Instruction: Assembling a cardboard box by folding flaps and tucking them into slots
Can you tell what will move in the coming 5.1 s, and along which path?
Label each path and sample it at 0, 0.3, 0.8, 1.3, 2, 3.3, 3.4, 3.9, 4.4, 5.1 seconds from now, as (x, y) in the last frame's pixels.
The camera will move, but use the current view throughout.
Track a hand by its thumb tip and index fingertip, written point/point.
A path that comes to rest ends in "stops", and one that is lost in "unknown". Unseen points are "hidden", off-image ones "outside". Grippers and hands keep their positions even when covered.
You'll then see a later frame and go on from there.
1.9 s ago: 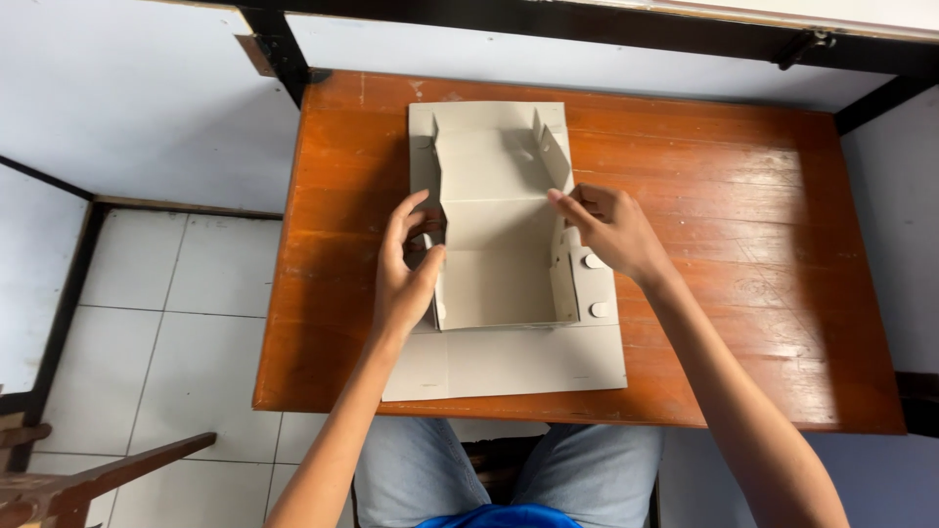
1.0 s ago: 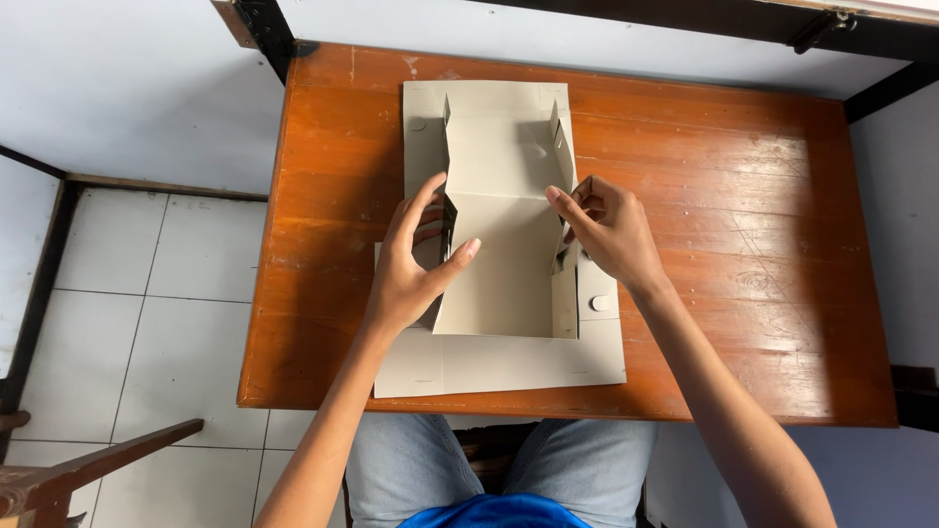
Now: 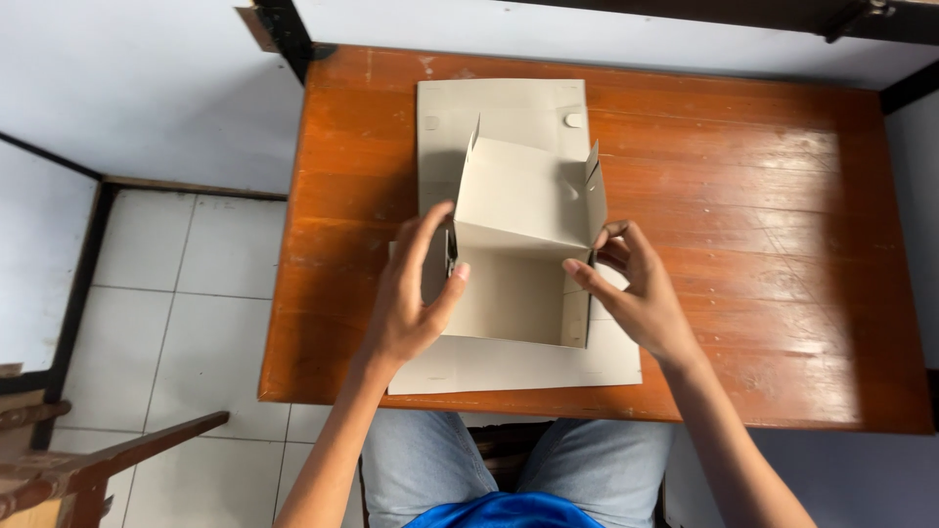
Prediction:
left hand: (461, 268)/(451, 199) (595, 368)/(584, 249) (599, 346)/(605, 259) (600, 343)/(599, 253) (604, 347)/(595, 257) (604, 344)/(588, 256) (602, 341)/(585, 254) (600, 346)/(588, 255) (597, 341)/(583, 271) (598, 338)/(581, 258)
right hand: (571, 267)/(593, 248) (577, 268)/(601, 259) (616, 260)/(608, 285) (618, 261)/(602, 282) (614, 262)/(595, 279) (599, 259)/(603, 280) (596, 261)/(603, 284) (597, 257)/(600, 287) (588, 287)/(590, 291) (594, 287)/(601, 290)

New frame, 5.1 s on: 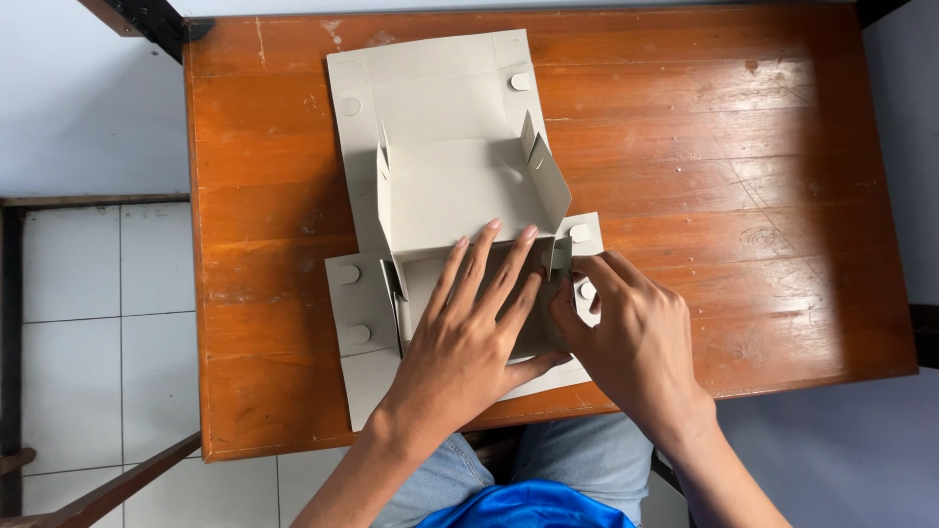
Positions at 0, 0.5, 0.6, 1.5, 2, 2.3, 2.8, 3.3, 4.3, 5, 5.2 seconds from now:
green cardboard box with hinged lid: (472, 249) (474, 255) (472, 256) (479, 255) (481, 254) (492, 253) (473, 270) (464, 278) (450, 297) stops
left hand: (573, 352)/(543, 261) (572, 355)/(548, 260) (570, 356)/(548, 262) (568, 357)/(517, 307) (570, 361)/(522, 300) (435, 343)/(429, 326) (408, 320)/(392, 300) (379, 304)/(390, 300) (356, 287)/(385, 294) (364, 283)/(380, 305) (364, 284)/(386, 303)
right hand: (563, 285)/(572, 287) (563, 297)/(553, 282) (553, 291)/(552, 279) (559, 263)/(582, 295) (556, 262)/(598, 297) (552, 264)/(603, 303) (426, 277)/(407, 251) (403, 276)/(385, 273) (396, 263)/(386, 268) (392, 275)/(388, 268) (394, 275)/(390, 269)

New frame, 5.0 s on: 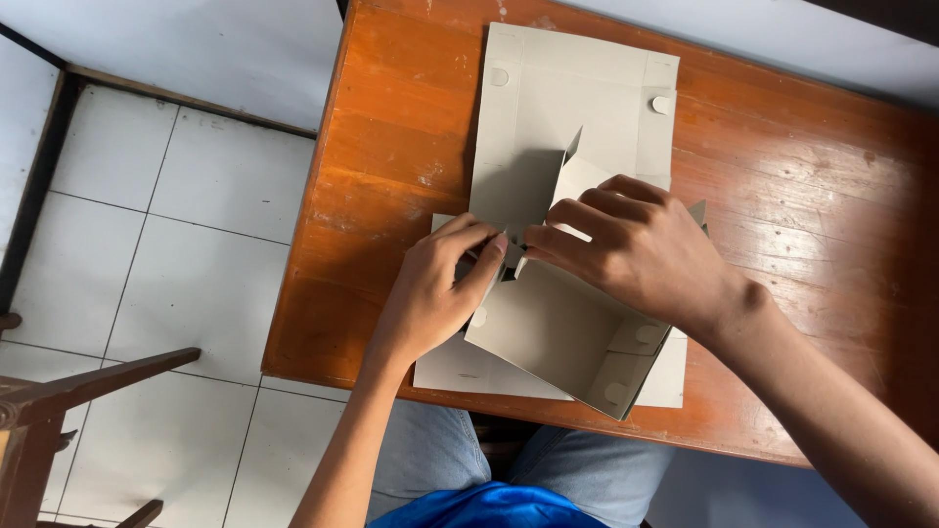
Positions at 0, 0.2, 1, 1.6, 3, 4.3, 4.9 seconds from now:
green cardboard box with hinged lid: (584, 282) (582, 284) (598, 290) (601, 282) (604, 263) (643, 287) (663, 283)
left hand: (502, 240)/(500, 267) (503, 241)/(508, 266) (514, 280)/(517, 250) (512, 277)/(509, 276) (562, 204)/(542, 215) (642, 220)/(643, 59) (756, 266)/(798, 205)
right hand: (532, 240)/(531, 232) (532, 242)/(531, 234) (543, 242)/(526, 232) (530, 245)/(530, 242) (692, 226)/(666, 228) (817, 232)/(818, 191) (804, 264)/(791, 233)

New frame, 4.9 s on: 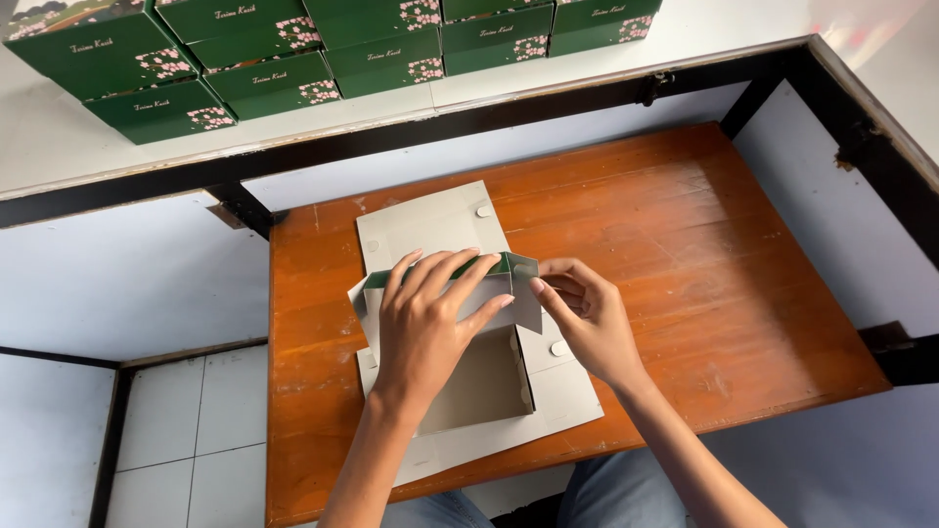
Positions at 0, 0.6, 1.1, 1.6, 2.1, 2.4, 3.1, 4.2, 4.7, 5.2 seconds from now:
green cardboard box with hinged lid: (458, 334) (459, 333) (458, 333) (455, 336) (451, 343) (457, 349) (436, 358) (437, 358) (451, 354) (457, 363)
left hand: (504, 299)/(494, 258) (509, 299)/(496, 258) (513, 298)/(496, 259) (514, 304)/(500, 262) (511, 314)/(503, 277) (363, 357)/(311, 322) (355, 357)/(360, 340) (366, 363)/(367, 352) (392, 358)/(385, 365) (382, 354)/(378, 370)
right hand: (535, 284)/(530, 268) (529, 279)/(519, 280) (526, 284)/(522, 286) (520, 301)/(522, 296) (527, 303)/(541, 319) (530, 305)/(549, 326) (385, 361)/(399, 349) (401, 353)/(398, 344) (402, 336)/(399, 341) (517, 367)/(563, 369)

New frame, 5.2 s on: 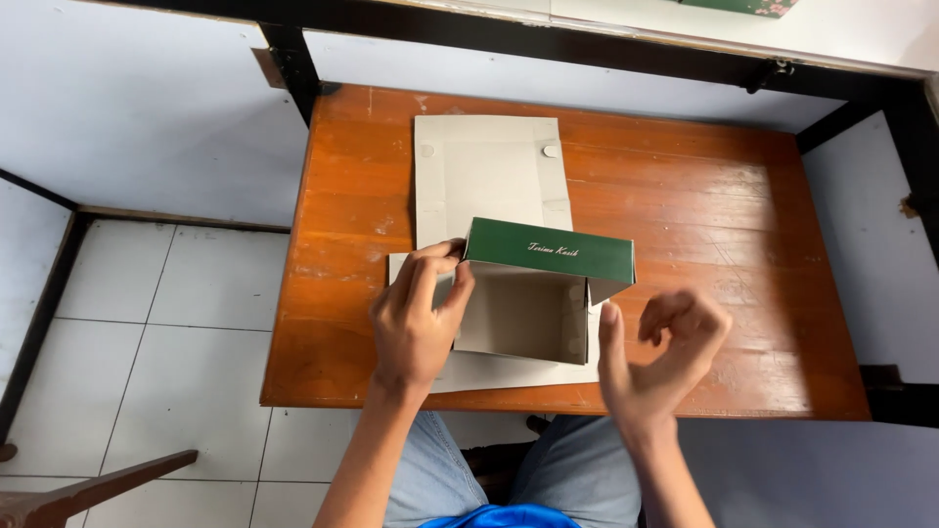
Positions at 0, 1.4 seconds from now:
left hand: (457, 256)/(453, 272) (456, 283)/(473, 246)
right hand: (614, 305)/(662, 318) (623, 296)/(608, 256)

